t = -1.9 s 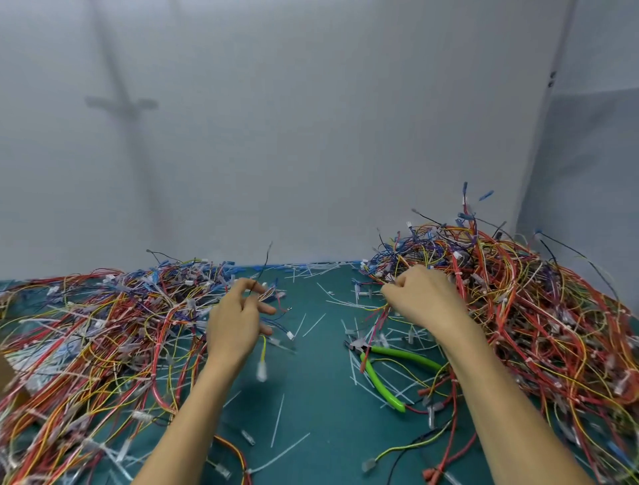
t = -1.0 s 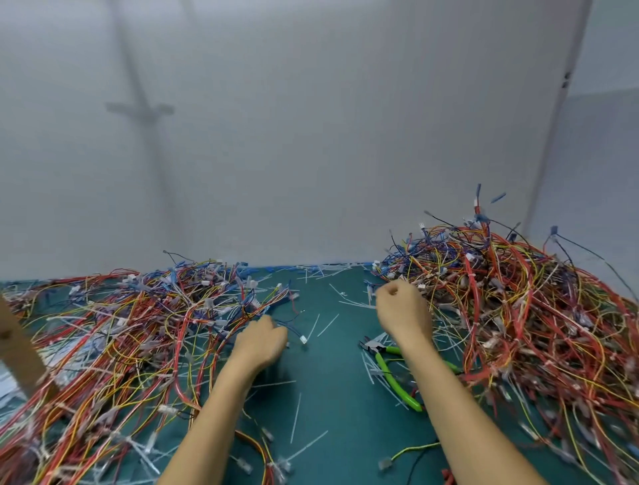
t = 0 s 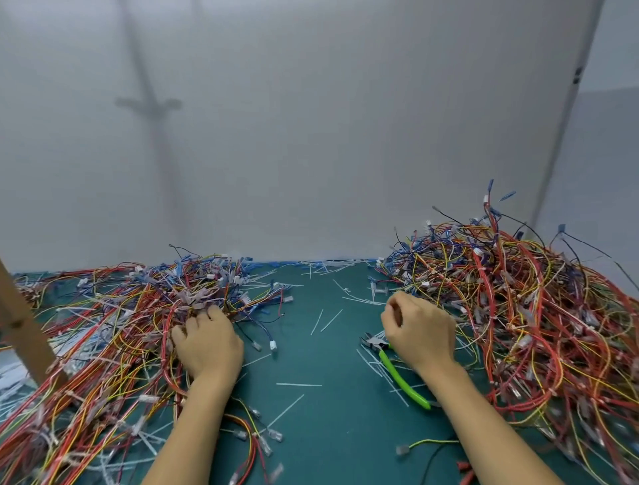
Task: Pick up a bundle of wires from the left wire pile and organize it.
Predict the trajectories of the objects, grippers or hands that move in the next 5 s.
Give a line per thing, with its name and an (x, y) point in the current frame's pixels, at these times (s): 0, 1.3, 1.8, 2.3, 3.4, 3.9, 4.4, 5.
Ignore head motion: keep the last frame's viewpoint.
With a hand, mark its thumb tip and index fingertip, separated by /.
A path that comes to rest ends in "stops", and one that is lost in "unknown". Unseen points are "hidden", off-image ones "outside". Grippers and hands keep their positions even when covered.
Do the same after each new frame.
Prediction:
multicolored wire harness with cable ties: hidden (316, 332) (328, 341) (331, 334) (347, 335) (346, 332) (371, 327) (359, 328)
multicolored wire harness with cable ties: hidden hidden hidden (265, 322) (242, 327) (247, 329) (241, 324) (246, 322)
left hand: (225, 330)/(211, 314) (329, 340)/(329, 320) (288, 326)/(295, 319) (270, 313)/(264, 336) (225, 337)/(217, 324) (247, 325)/(245, 325) (240, 322)/(233, 316) (243, 297)/(241, 305)
right hand: (389, 306)/(392, 314) (320, 316)/(311, 325) (328, 324)/(339, 313) (342, 314)/(341, 297) (365, 294)/(350, 296) (361, 298)/(359, 290) (396, 296)/(398, 288) (381, 293)/(380, 283)

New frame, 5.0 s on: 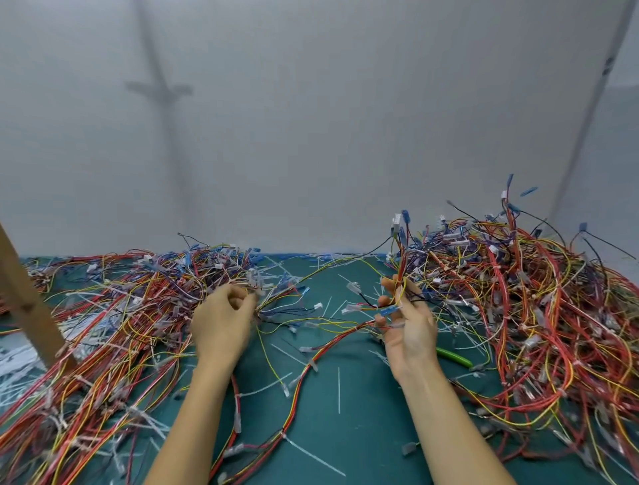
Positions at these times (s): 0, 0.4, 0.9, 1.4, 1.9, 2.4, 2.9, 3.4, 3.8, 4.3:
multicolored wire harness with cable ties: (255, 313) (250, 319) (250, 319) (250, 319) (250, 319) (242, 311) (239, 307) (246, 307) (243, 313) (244, 313)
multicolored wire bundle with connectors: hidden (235, 282) (198, 281) (188, 213) (207, 275) hidden hidden hidden hidden hidden
left hand: (252, 287)/(250, 296) (229, 270)/(235, 274) (220, 276)/(226, 311) (212, 227)/(221, 200) (235, 282)/(219, 302) (243, 303)/(235, 300) (240, 301)/(238, 297) (231, 299)/(249, 294) (263, 273)/(269, 265) (253, 283)/(256, 290)

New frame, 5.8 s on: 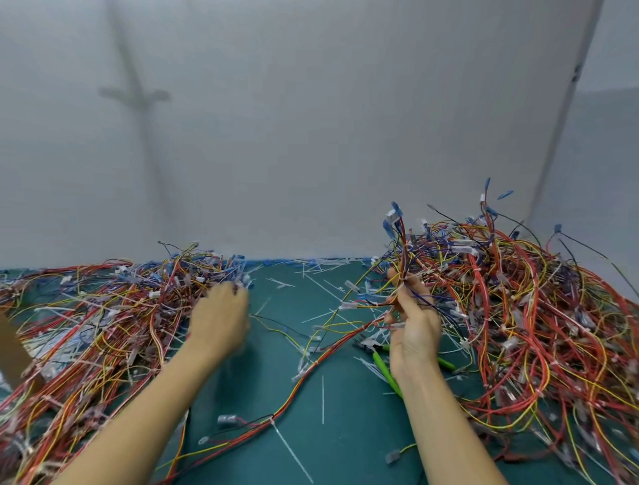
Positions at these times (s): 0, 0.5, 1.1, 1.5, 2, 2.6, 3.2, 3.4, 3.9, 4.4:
multicolored wire harness with cable ties: (371, 323) (367, 323) (355, 324) (336, 284) (322, 205) (333, 223) (348, 299) stops
multicolored wire harness with cable ties: (215, 325) (209, 319) hidden hidden hidden (267, 378) (271, 374) (260, 365) (188, 396) (199, 378)
left hand: (242, 309)/(240, 297) (234, 302)/(233, 274) (340, 305)/(354, 280) (316, 235)/(320, 245) (264, 175)/(279, 169) (266, 225)/(276, 217) (285, 368)/(285, 379) (280, 358)/(272, 372) (198, 397)/(192, 391) (248, 292)/(250, 288)
right hand: (396, 289)/(400, 276) (384, 292)/(386, 280) (368, 288)/(373, 287) (326, 307)/(338, 265) (277, 336)/(258, 330) (369, 284)/(359, 282) (382, 290)/(373, 288) (388, 294)/(380, 291) (388, 297)/(379, 295) (372, 295)/(363, 295)

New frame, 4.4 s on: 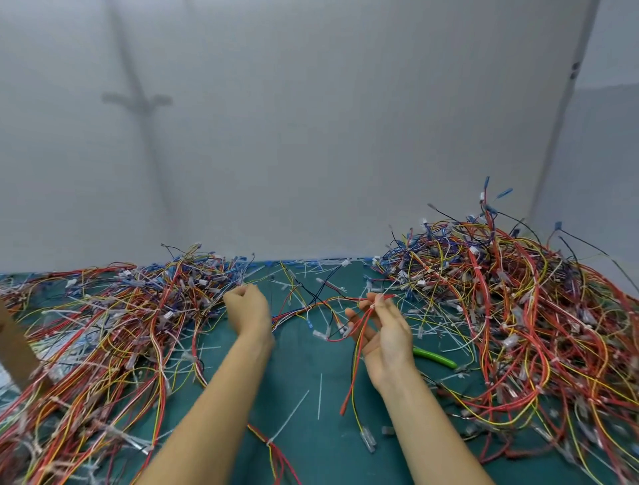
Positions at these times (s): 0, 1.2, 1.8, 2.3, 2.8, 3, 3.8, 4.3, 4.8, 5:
multicolored wire harness with cable ties: (349, 300) (353, 287) (343, 285) (309, 269) (334, 298) (344, 293) (338, 290) (347, 294) (341, 295) (335, 295)
left hand: (250, 293)/(252, 289) (297, 296)/(300, 304) (258, 288)/(253, 286) (257, 213)/(263, 209) (332, 254)/(331, 257) (330, 257)/(336, 253) (296, 264)/(312, 268) (301, 282)/(308, 288) (332, 295)/(341, 293) (335, 287)/(338, 290)
right hand: (373, 295)/(364, 295) (360, 305)/(352, 306) (362, 312)/(355, 317) (346, 303)/(357, 282) (342, 307)/(336, 292) (343, 299)/(343, 302) (336, 293)/(330, 300) (355, 288)/(332, 284) (343, 290)/(340, 286) (337, 297)/(332, 281)

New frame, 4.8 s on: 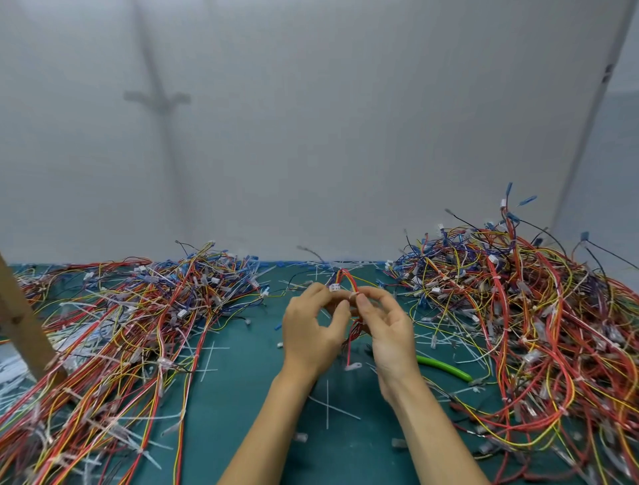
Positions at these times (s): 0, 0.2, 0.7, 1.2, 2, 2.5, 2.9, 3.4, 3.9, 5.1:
multicolored wire harness with cable ties: (353, 300) (347, 300) (335, 308) (332, 315) (322, 325) (355, 287) (340, 288) (310, 270) (307, 306) (334, 326)
left hand: (344, 299)/(353, 298) (348, 291)/(351, 295) (298, 285)/(314, 286) (298, 291)/(307, 290) (276, 301)/(273, 295) (347, 321)/(351, 325) (353, 321)/(353, 317) (320, 280)/(319, 277) (255, 263)/(272, 262) (294, 301)/(313, 303)
right hand: (356, 295)/(353, 290) (349, 302)/(345, 286) (342, 317)/(362, 281) (337, 318)/(328, 323) (328, 349)/(325, 349) (360, 294)/(363, 279) (367, 299)/(365, 281) (343, 309)/(338, 309) (341, 331)/(338, 342) (355, 303)/(351, 299)

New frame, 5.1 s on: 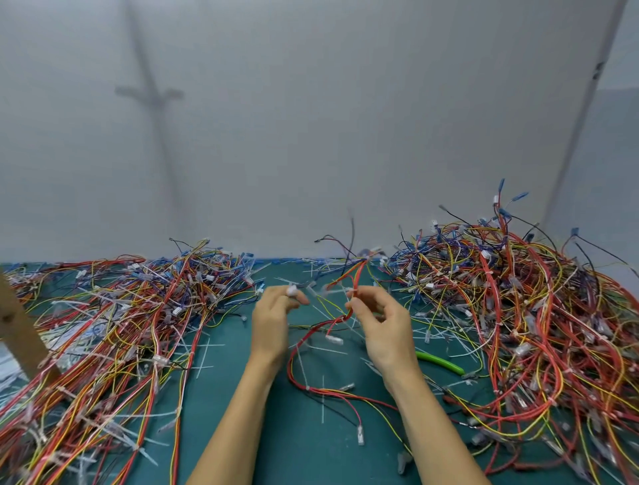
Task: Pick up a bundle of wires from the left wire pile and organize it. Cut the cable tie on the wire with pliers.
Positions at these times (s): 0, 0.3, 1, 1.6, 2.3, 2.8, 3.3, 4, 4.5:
green-handled cutting pliers: (422, 359) (422, 359) (422, 359) (398, 360) (359, 311) (369, 322) (341, 314) stops
multicolored wire harness with cable ties: (329, 322) (316, 327) (305, 322) stops
left hand: (289, 297)/(308, 300) (277, 277)/(302, 272) (274, 266)/(286, 274) (294, 271)/(297, 279) (303, 274)/(316, 280) (307, 278)/(320, 282) (313, 284)/(321, 284) (319, 285)/(327, 283) (319, 288)/(329, 287)
right hand: (350, 299)/(347, 295) (334, 312)/(326, 309) (382, 328)/(379, 313) (396, 332)/(389, 320) (378, 282)/(372, 274) (373, 281)/(368, 297) (329, 307)/(353, 330) (335, 305)/(342, 328) (336, 305)/(342, 330)

